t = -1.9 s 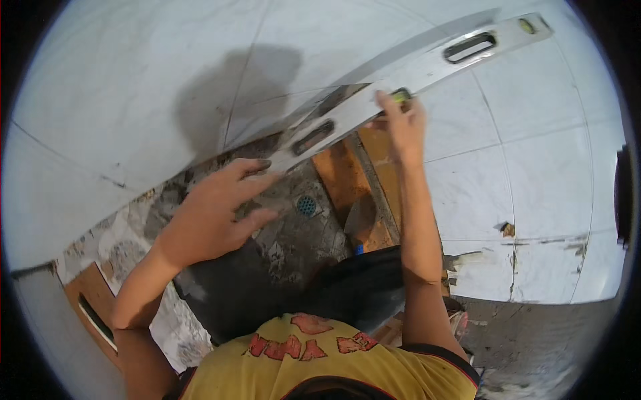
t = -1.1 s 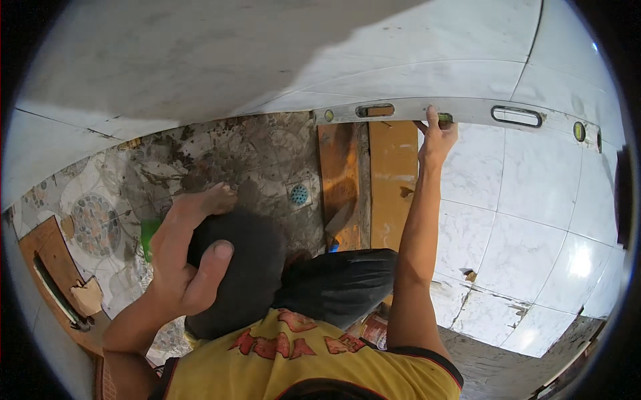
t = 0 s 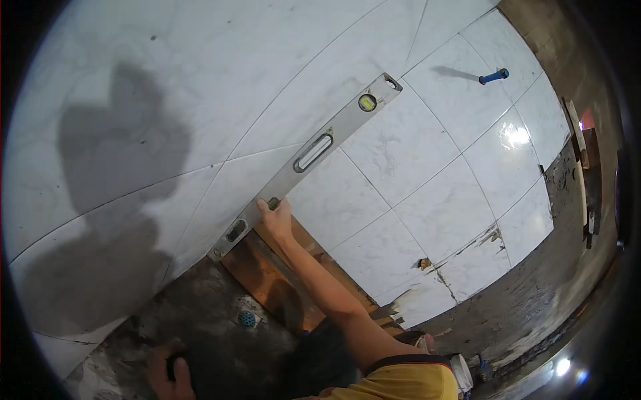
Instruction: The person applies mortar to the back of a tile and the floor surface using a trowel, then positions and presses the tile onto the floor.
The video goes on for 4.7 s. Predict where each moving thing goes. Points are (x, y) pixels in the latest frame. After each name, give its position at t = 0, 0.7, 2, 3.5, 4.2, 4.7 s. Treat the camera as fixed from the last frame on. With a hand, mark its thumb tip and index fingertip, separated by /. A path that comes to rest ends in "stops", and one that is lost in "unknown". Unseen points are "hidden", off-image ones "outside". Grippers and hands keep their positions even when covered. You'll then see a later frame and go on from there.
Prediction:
silver spirit level: (274, 194) (307, 232) hidden hidden hidden hidden
green mallet: (146, 395) (146, 395) (146, 395) (285, 305) hidden hidden
left hand: (183, 362)/(173, 345) (289, 312)/(197, 266) unknown
right hand: (260, 198)/(265, 192) (284, 232)/(281, 200) (297, 290)/(297, 289) (268, 326)/(261, 321) unknown

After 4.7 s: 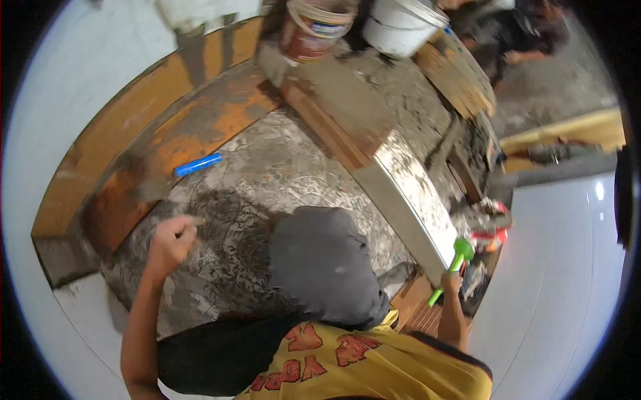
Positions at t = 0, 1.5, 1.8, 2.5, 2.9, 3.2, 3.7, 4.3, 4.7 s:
blue-handled trowel: (172, 175) (172, 175) (172, 175) (172, 175) (172, 175) (172, 175) (172, 175) (176, 152) (147, 212)
left hand: (193, 228)/(198, 219) (241, 381)/(241, 380) (211, 373)/(210, 376) (241, 394)/(241, 397) (261, 399)/(263, 397) (261, 399)/(264, 399) (262, 387)/(267, 392) (287, 359)/(281, 359) (303, 332)/(297, 332)
right hand: (445, 270)/(450, 272) (243, 323)/(229, 321) (257, 324)/(242, 324) (256, 308)/(239, 307) (253, 319)/(237, 321) (248, 313)/(231, 312) (246, 322)/(231, 321) (197, 158)/(199, 138) (165, 209)/(159, 200)

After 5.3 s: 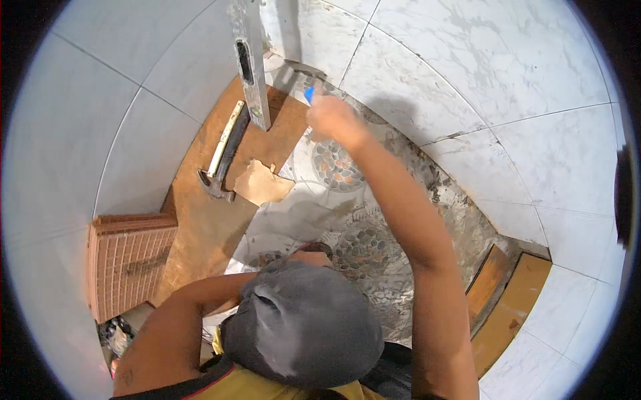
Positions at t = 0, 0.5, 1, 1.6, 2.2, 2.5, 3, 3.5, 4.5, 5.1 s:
blue-handled trowel: (311, 86) (302, 87) (388, 139) (418, 169) (444, 199) (444, 197) (471, 217) (453, 204) (466, 248) (485, 246)
left hand: (322, 267)/(325, 263) (324, 270)/(328, 268) (321, 269)/(325, 266) (312, 267)/(316, 265) (309, 264)/(318, 260) (301, 259)/(305, 258) (308, 258)/(310, 257) (315, 260)/(318, 259) stops
right hand: (316, 112)/(321, 95) (309, 111)/(319, 90) (397, 177)/(402, 150) (426, 194)/(431, 173) (449, 234)/(457, 211) (451, 228)/(456, 213) (474, 244)/(479, 231) (453, 224)/(459, 215) (455, 255)/(452, 255) (478, 244)/(476, 246)

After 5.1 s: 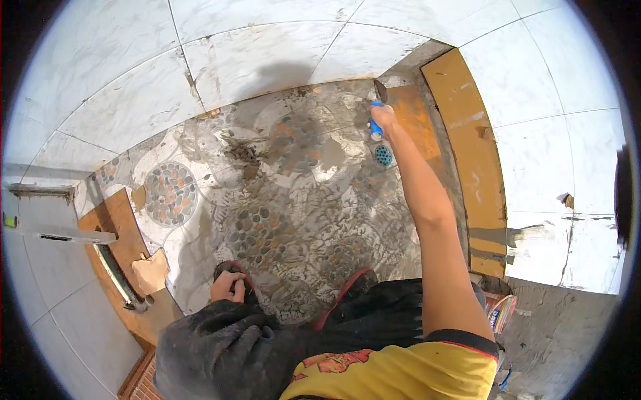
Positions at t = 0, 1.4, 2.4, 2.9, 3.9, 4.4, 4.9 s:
blue-handled trowel: (379, 100) (541, 229) outside (430, 382) outside (397, 388) (394, 392)
mortar-coated rectangular tile: hidden hidden (426, 339) (429, 338) (439, 371) (454, 361) (456, 360)
left hand: (239, 278)/(241, 274) (176, 294)/(172, 271) (438, 320)/(428, 304) (427, 328)/(424, 322) (448, 360)/(441, 354) (451, 357)/(455, 349) (455, 354)/(458, 346)
right hand: (369, 106)/(370, 109) (512, 220)/(518, 220) outside (422, 386)/(418, 389) outside (392, 391)/(392, 390) (393, 393)/(390, 396)

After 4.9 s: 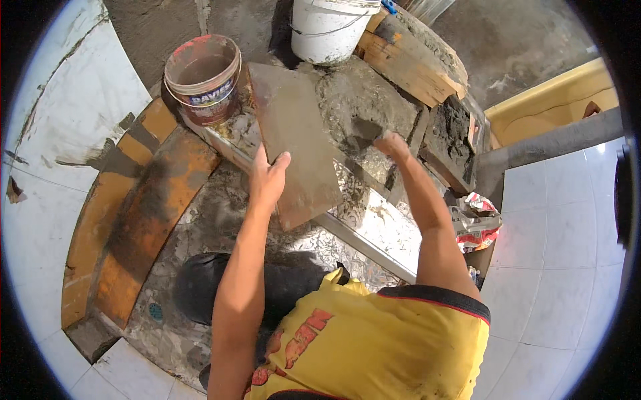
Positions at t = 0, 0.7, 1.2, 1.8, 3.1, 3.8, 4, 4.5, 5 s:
blue-handled trowel: (377, 136) (365, 134) (386, 123) (224, 37) (187, 345) (191, 351) (194, 353) outside outside
mortar-coated rectangular tile: (295, 145) (299, 145) (305, 139) (124, 184) (244, 399) outside outside outside outside
left hand: (286, 152)/(275, 137) (288, 142)/(280, 132) (291, 134)/(282, 126) (87, 230)/(88, 189) (267, 398)/(263, 395) (268, 391)/(254, 387) (284, 392)/(269, 390) (296, 392)/(280, 391) (299, 389)/(286, 389)
right hand: (377, 141)/(383, 137) (366, 135)/(371, 136) (387, 118)/(386, 127) (234, 56)/(221, 25) (188, 342)/(180, 341) (200, 352)/(200, 344) (203, 348)/(195, 348) outside/(227, 398) (242, 398)/(233, 392)

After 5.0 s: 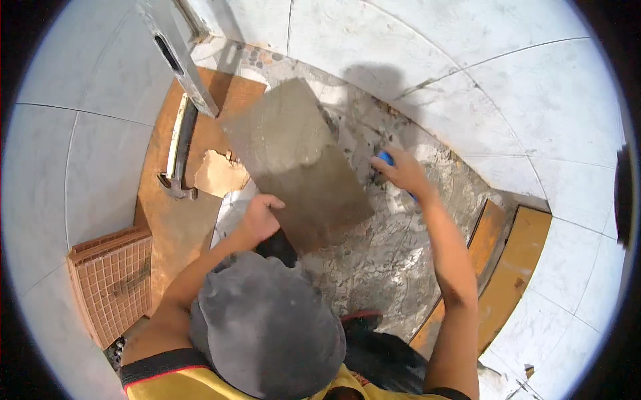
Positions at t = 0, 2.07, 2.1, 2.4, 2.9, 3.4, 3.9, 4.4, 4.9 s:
blue-handled trowel: (379, 144) (367, 112) (370, 114) (355, 111) (351, 119) (385, 143) (372, 121) (355, 113) (390, 134)
mortar-coated rectangular tile: (297, 165) (327, 195) (326, 196) (324, 198) (314, 193) stops
left hand: (277, 201)/(293, 180) (312, 238)/(321, 217) (312, 238)/(320, 217) (308, 243)/(319, 221) (297, 238)/(310, 223) (299, 236)/(313, 218) stops
right hand: (375, 159)/(385, 158) (359, 126)/(371, 133) (360, 132)/(373, 137) (352, 123)/(364, 127) (343, 132)/(355, 137) (375, 157)/(384, 157) (369, 123)/(377, 133) (347, 127)/(357, 132) (386, 147)/(396, 147)

